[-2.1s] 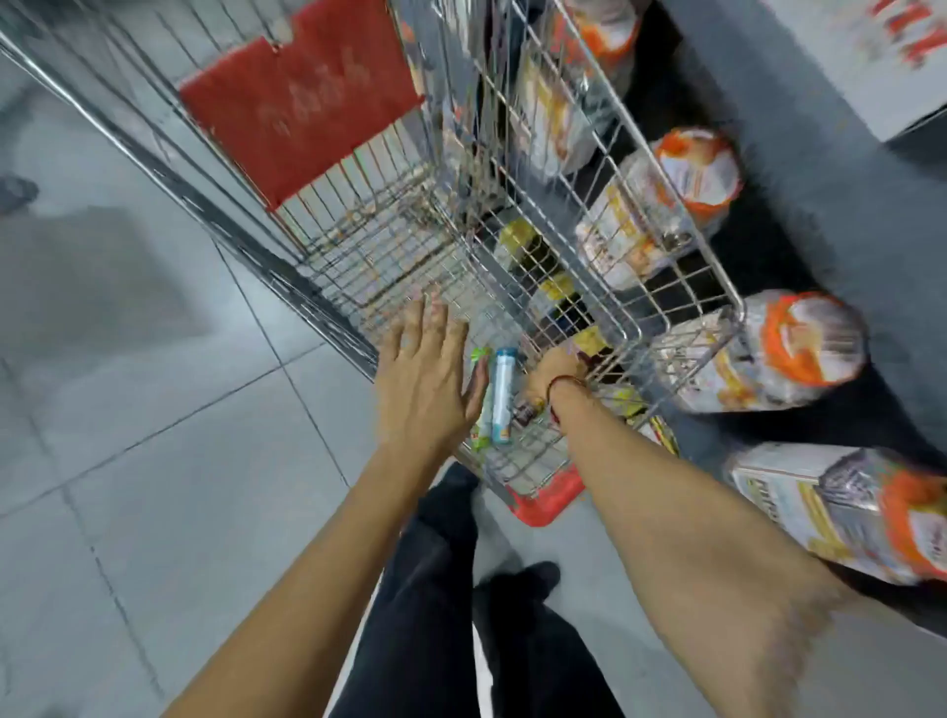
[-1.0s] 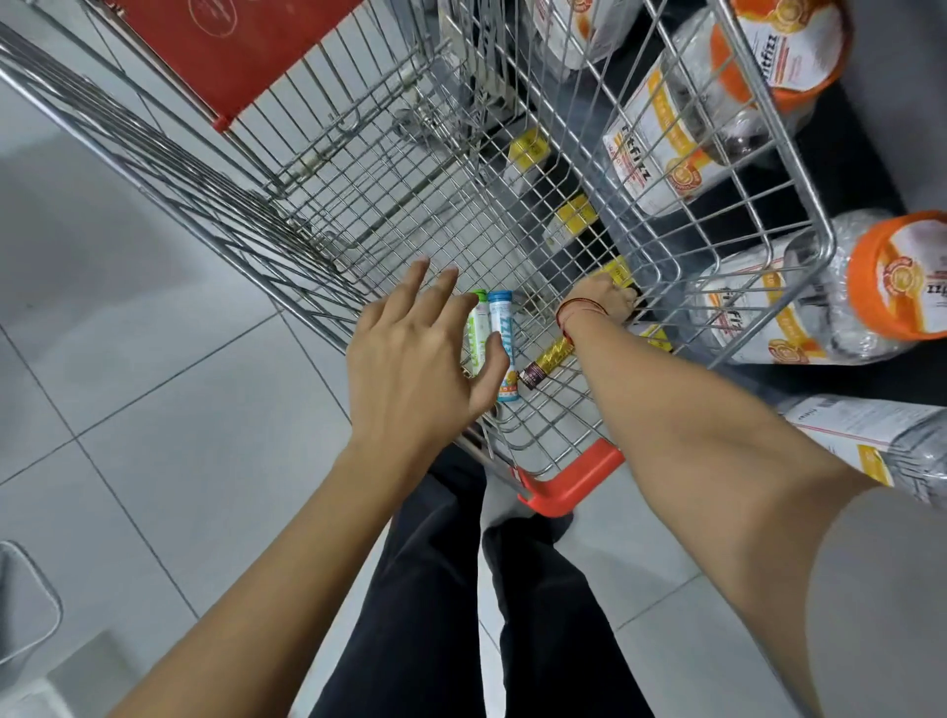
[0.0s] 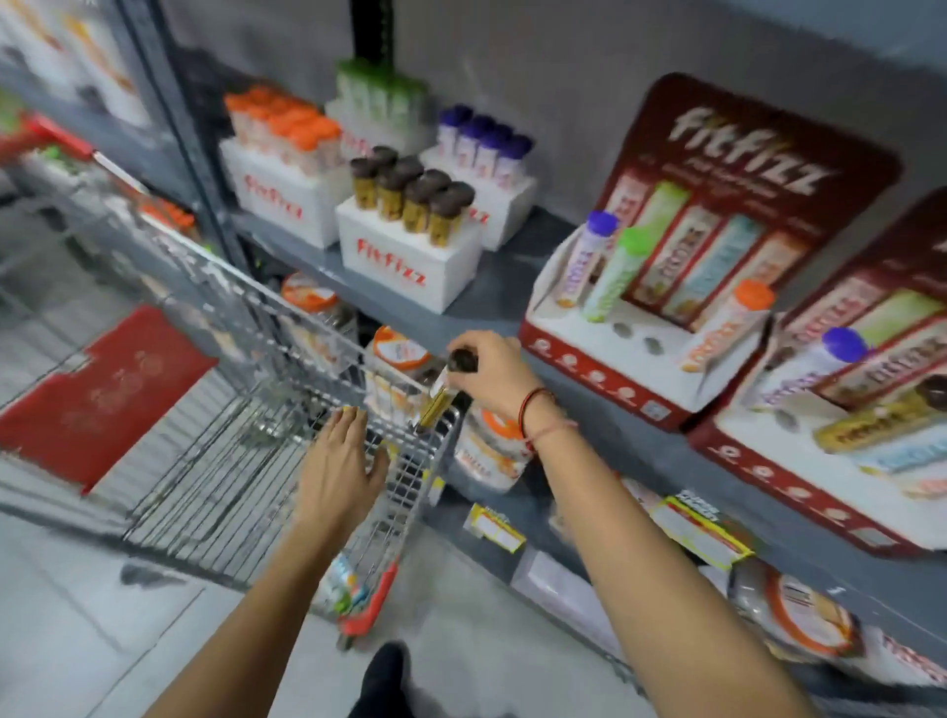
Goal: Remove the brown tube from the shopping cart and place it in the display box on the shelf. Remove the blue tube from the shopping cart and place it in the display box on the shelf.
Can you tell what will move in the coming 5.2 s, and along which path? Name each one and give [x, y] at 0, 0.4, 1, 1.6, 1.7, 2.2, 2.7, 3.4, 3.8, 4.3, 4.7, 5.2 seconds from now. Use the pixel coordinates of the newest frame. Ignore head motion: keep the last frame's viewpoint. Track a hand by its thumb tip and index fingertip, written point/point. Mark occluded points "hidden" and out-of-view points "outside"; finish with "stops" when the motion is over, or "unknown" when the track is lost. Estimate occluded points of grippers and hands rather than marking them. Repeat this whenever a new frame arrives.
brown tube: [442, 395] [652, 402] [771, 383] [687, 292] [684, 294] [676, 285] [670, 286] [648, 294] stops
left hand: [383, 448]/[358, 411] [559, 423]/[551, 388] [597, 446]/[605, 412] [551, 413]/[557, 382] [550, 415]/[557, 383] [552, 412]/[560, 382] [555, 414]/[562, 380] [555, 414]/[563, 377] [546, 412]/[550, 377] [326, 467]/[315, 445] [278, 534]/[264, 517] [276, 534]/[269, 521]
right hand: [454, 373]/[448, 357] [667, 369]/[673, 343] [806, 306]/[822, 307] [727, 267]/[701, 250] [707, 267]/[692, 252] [691, 262]/[685, 227] [709, 266]/[676, 245] [690, 272]/[652, 252] [665, 280]/[656, 229] [360, 394]/[358, 384] [317, 527]/[324, 528] [309, 530]/[318, 530]

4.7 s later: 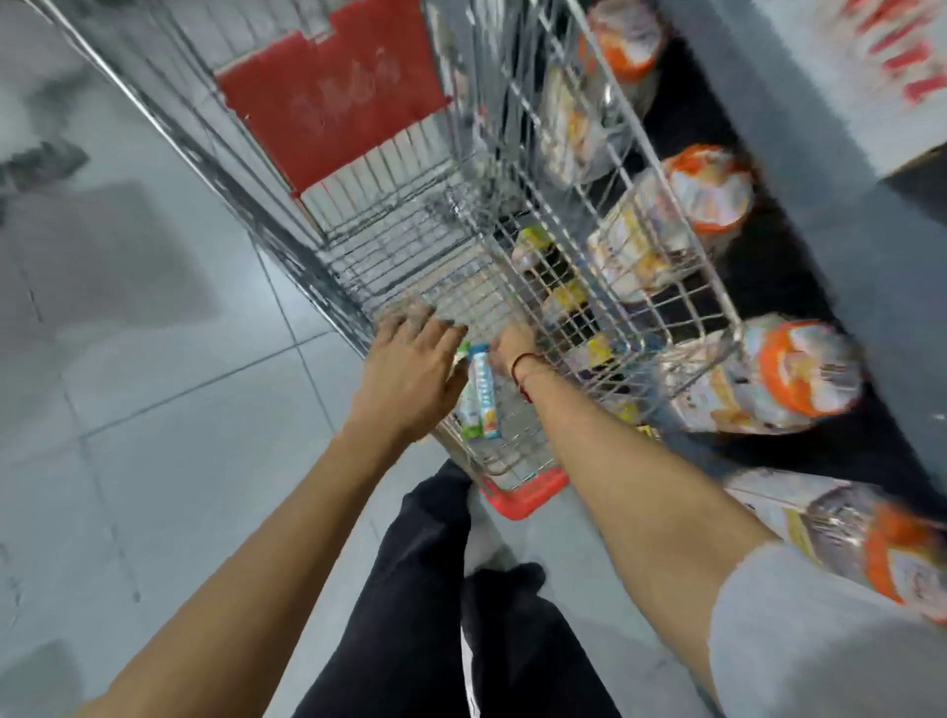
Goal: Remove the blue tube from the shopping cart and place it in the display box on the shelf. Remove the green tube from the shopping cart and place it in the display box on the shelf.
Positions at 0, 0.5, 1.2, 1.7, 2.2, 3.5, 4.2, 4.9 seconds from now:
blue tube: [485, 391] [489, 398] [624, 324] outside outside outside outside hidden
left hand: [465, 362]/[456, 331] [464, 360]/[458, 338] [498, 374]/[503, 356] outside outside outside outside [460, 315]/[465, 302]
right hand: [486, 354]/[491, 359] [473, 346]/[480, 352] [638, 331]/[649, 311] outside unknown

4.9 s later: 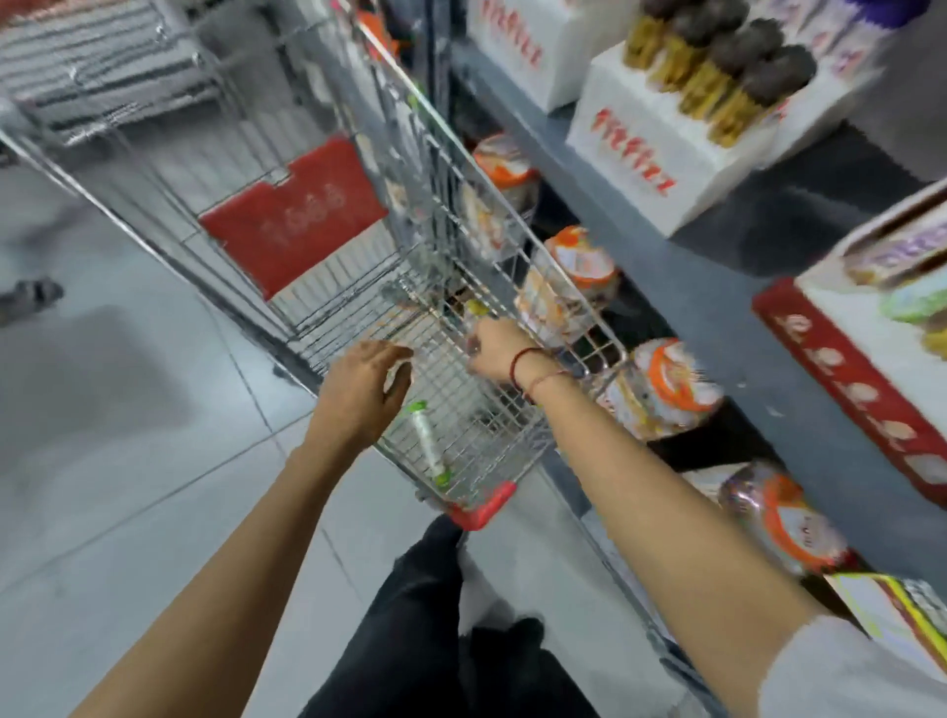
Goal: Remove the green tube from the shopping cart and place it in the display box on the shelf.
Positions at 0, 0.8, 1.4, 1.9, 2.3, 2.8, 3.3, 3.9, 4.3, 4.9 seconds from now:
green tube: [429, 443] [434, 462] [487, 374] outside outside outside outside outside outside outside
left hand: [405, 368]/[408, 358] [391, 394]/[390, 398] [397, 407]/[396, 399] [668, 422]/[659, 399] [866, 546]/[892, 531] [903, 565]/[906, 531] [858, 542]/[920, 525] [866, 543]/[929, 522] [865, 544]/[927, 519] outside
right hand: [468, 359]/[472, 353] [415, 403]/[417, 398] [481, 350]/[490, 329] [836, 363]/[869, 310] outside outside outside outside outside outside

